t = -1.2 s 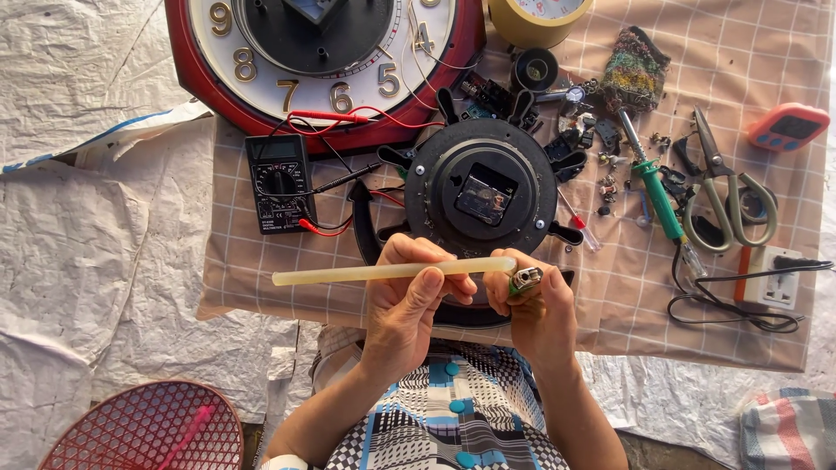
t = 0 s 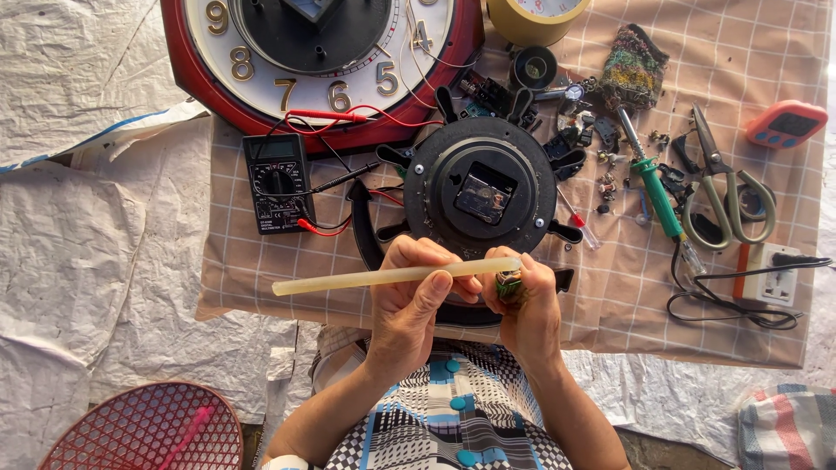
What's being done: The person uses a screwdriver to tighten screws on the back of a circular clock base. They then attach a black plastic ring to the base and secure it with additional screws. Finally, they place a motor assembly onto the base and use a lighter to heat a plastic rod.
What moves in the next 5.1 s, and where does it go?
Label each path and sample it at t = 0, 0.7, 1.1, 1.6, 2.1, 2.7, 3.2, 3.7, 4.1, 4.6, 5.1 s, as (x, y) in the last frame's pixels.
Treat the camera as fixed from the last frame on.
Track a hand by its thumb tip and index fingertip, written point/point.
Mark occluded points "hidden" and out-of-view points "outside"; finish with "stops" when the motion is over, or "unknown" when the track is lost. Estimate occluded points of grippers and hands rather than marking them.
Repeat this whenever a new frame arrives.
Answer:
pale yellow hot glue stick: (396, 275) (393, 281) (394, 281) (395, 281) (396, 280) (577, 304) (656, 287) (622, 268) (610, 264) (600, 260) (573, 275)
green lighter: (509, 286) (509, 288) (511, 287) (507, 288) (507, 286) (623, 249) stops
left hand: (445, 273)/(443, 266) (443, 277)/(443, 272) (444, 277)/(444, 272) (444, 279)/(442, 273) (445, 276)/(442, 270) (523, 237)/(521, 240) (503, 254)/(526, 159) (497, 240)/(512, 160) (491, 238)/(509, 159) (493, 236)/(503, 156) (493, 235)/(499, 153)
right hand: (524, 255)/(491, 298) (526, 257)/(492, 301) (524, 255)/(492, 297) (521, 255)/(490, 299) (523, 257)/(490, 300) (590, 244)/(633, 227) (691, 298)/(649, 276) (631, 258)/(623, 255) (619, 254)/(600, 245) (595, 247)/(578, 239) (540, 229)/(541, 215)

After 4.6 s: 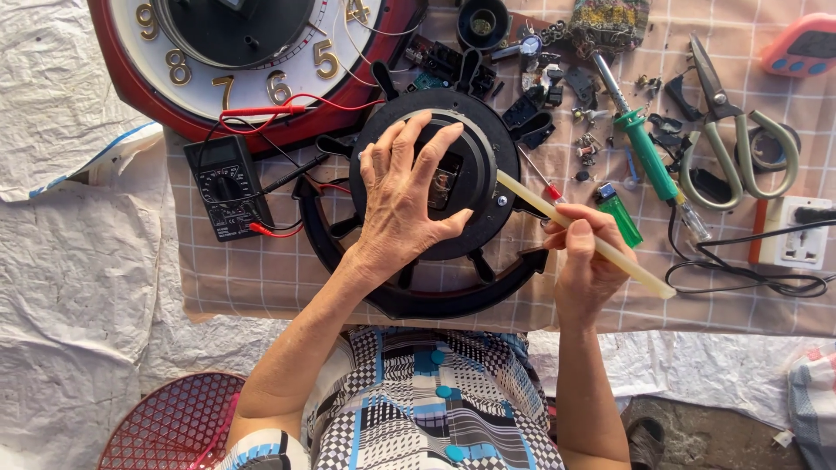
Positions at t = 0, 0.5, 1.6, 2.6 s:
pale yellow hot glue stick: (585, 234) (550, 255) (546, 266) (511, 300)
right hand: (577, 220)/(560, 211) (511, 205)/(508, 190) (509, 215)/(501, 204) (491, 253)/(476, 240)

